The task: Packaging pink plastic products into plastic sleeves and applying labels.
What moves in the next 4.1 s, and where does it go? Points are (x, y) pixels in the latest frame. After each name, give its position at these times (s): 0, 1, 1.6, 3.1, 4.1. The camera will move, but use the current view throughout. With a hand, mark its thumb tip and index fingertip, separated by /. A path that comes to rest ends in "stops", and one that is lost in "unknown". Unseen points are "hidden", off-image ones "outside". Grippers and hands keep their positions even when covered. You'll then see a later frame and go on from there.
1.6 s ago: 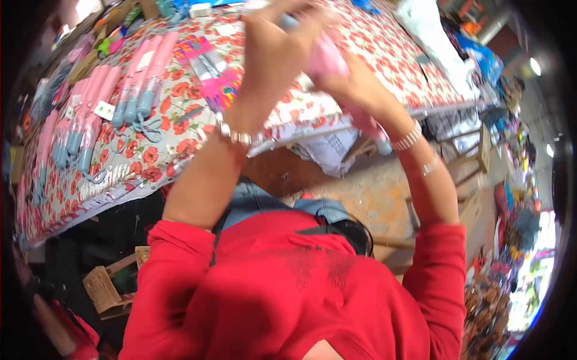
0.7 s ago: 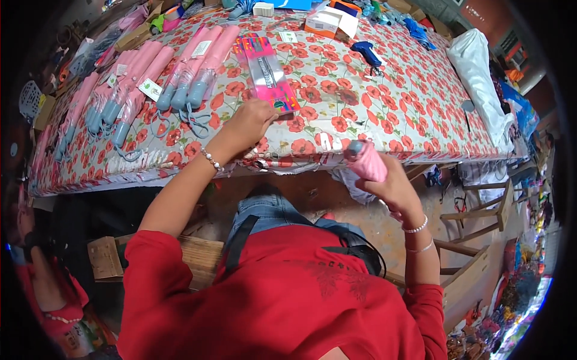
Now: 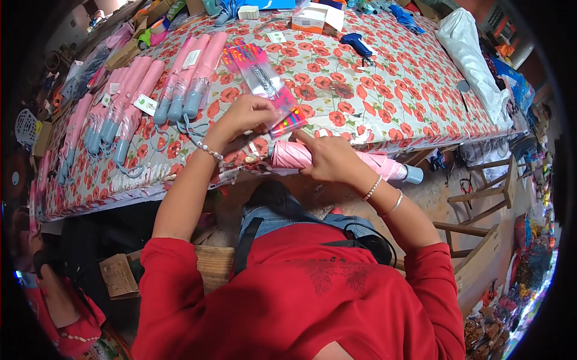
pink folded umbrella with grey-blue handle: (347, 163) (352, 157) (348, 148) (326, 133) (270, 115)
clear plastic sleeve with pink print: (265, 85) (268, 80) (264, 75) (264, 72) (184, 45)
left hand: (277, 118)/(271, 122) (289, 114)/(289, 109) (281, 103)/(267, 94) (293, 98)/(303, 87) (205, 61)/(227, 50)
right hand: (308, 167)/(300, 137) (319, 146)/(327, 131) (312, 140)/(321, 118) (297, 129)/(299, 116) (320, 175)/(305, 159)

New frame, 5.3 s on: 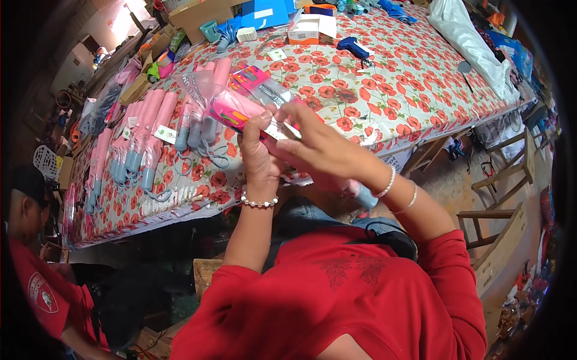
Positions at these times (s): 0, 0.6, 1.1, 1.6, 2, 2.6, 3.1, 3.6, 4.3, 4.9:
pink folded umbrella with grey-blue handle: (290, 149) (292, 140) (266, 125) (246, 97) (239, 125) (216, 96) (221, 109) (214, 106) stops
pink folded umbrella with grey-blue handle: (159, 139) (159, 139) (159, 139) (159, 139) (159, 139) (159, 139) (159, 139) (159, 139) (137, 153) (154, 129)
clear plastic sleeve with pink print: (215, 95) (228, 85) (198, 93) (227, 83) (212, 111) (213, 84) (223, 101) (214, 101) stops
left hand: (258, 121)/(264, 109) (267, 106)/(294, 93) (248, 104)/(253, 91) (323, 172)/(327, 109) (158, 95)/(177, 75) (236, 110)/(215, 98) (229, 119)/(210, 96) (227, 110)/(208, 97) (150, 162)/(143, 164) (201, 199)/(189, 172)
right hand: (286, 138)/(286, 110) (290, 145)/(293, 124) (305, 156)/(306, 116) (318, 183)/(309, 166) (325, 186)/(324, 147) (302, 164)/(293, 135) (308, 177)/(295, 156) (307, 183)/(294, 159) (310, 184)/(297, 158) (354, 110)/(349, 57)

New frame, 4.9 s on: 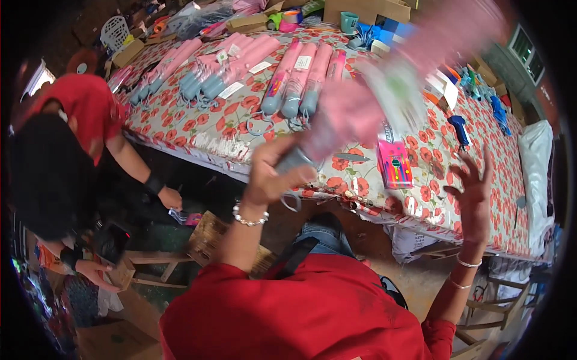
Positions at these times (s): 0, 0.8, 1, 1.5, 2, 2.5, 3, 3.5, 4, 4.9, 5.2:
pink folded umbrella with grey-blue handle: (379, 94) (434, 250) (440, 266) (451, 239) (452, 227) (433, 236) (428, 229) (425, 226) (425, 219) (425, 214) (421, 217)
clear plastic sleeve with pink print: (390, 139) (390, 139) (390, 139) (390, 139) (390, 139) (387, 127) (390, 128) stops
left hand: (313, 174)/(312, 140) (446, 270)/(490, 203) (447, 285)/(474, 272) (486, 219)/(497, 214) (477, 177)/(479, 178) (395, 182)/(393, 176) (395, 173)/(392, 175) (394, 174)/(394, 171) (393, 173)/(392, 173) (400, 170)/(399, 169) (393, 181)/(392, 180)
right hand: (464, 192)/(475, 147) (440, 255)/(448, 209) (431, 264)/(434, 224) (433, 249)/(434, 235) (438, 228)/(442, 211) (419, 237)/(424, 215) (401, 216)/(403, 181) (395, 214)/(400, 183) (404, 201)/(412, 178) (401, 202)/(412, 186) (397, 202)/(403, 191)

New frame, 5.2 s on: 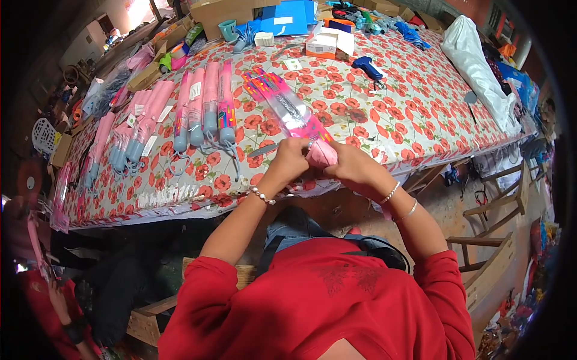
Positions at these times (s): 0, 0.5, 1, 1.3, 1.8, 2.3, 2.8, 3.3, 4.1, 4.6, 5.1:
pink folded umbrella with grey-blue handle: (352, 175) (368, 183) (359, 174) (357, 172) (362, 180) (370, 181) (371, 160) (368, 176) (298, 156) (279, 143) (312, 134)
clear plastic sleeve with pink print: (290, 110) (290, 111) (314, 105) (314, 103) (326, 111) (320, 92) (321, 90) (306, 107) (209, 82) (180, 68) (240, 84)
left hand: (312, 155)/(312, 155) (310, 143)/(309, 145) (310, 142)/(291, 129) (309, 133)/(296, 121) (319, 143)/(325, 132) (319, 128)/(337, 116) (319, 125)/(331, 120) (335, 142)/(340, 134) (237, 106)/(256, 72) (224, 88)/(240, 79) (274, 90)/(281, 93)
right hand: (325, 173)/(330, 158) (333, 174)/(337, 157) (332, 167)/(338, 147) (329, 166)/(334, 146) (330, 159)/(328, 156) (335, 153)/(332, 150) (344, 152)/(343, 136) (326, 168)/(324, 160) (353, 211)/(354, 215) (352, 215)/(333, 203) (324, 176)/(316, 169)

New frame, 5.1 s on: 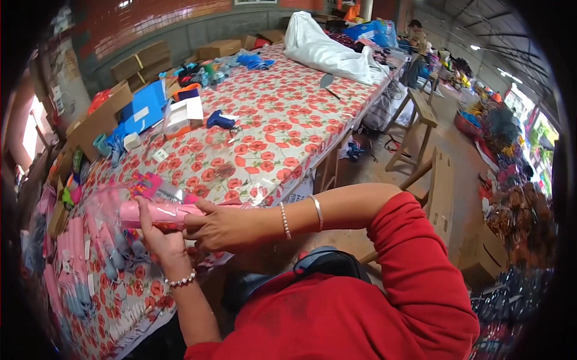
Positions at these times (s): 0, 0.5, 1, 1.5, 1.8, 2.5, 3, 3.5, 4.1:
pink folded umbrella with grey-blue handle: (185, 219) (178, 223) (192, 231) (188, 217) (191, 215) (163, 205) (160, 202) (159, 202) (107, 216)
clear plastic sleeve with pink print: (117, 205) (106, 218) (128, 221) (133, 207) (135, 202) (95, 194) (124, 193) (147, 196) (104, 207)
left hand: (139, 200)/(148, 197) (122, 220)/(129, 213) (128, 243)/(133, 233) (158, 229)/(164, 221) (157, 224)/(163, 217) (131, 220)/(133, 209) (150, 246)/(147, 222) (150, 222)/(146, 212) (117, 236)/(111, 231)
right hand: (214, 246)/(204, 244) (181, 228)/(176, 222) (195, 253)/(179, 240) (183, 246)/(172, 224) (193, 237)/(183, 213) (240, 256)/(229, 231) (259, 272)/(247, 251) (215, 221)/(202, 225) (186, 244)/(168, 231)

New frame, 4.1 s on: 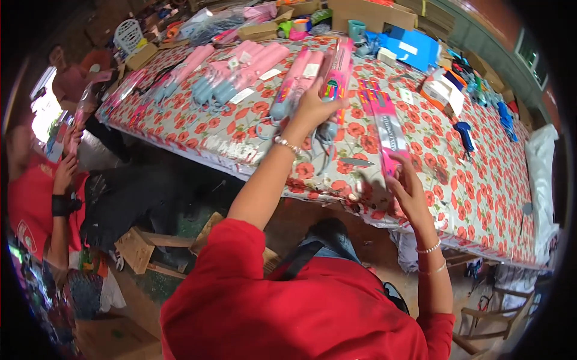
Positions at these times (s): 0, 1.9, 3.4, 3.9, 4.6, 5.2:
pink folded umbrella with grey-blue handle: (250, 72) (515, 208) (459, 239) (448, 221) (419, 236) (416, 221)
left hand: (343, 105)/(337, 94) (322, 241)/(337, 229) (487, 199)/(496, 189) (440, 179)/(442, 171) (397, 183)/(393, 183) (396, 182)/(395, 180)
right hand: (389, 180)/(390, 156) (524, 190)/(521, 179) (448, 234)/(456, 210) (437, 216)/(441, 209) (403, 221)/(407, 189) (409, 204)/(418, 187)

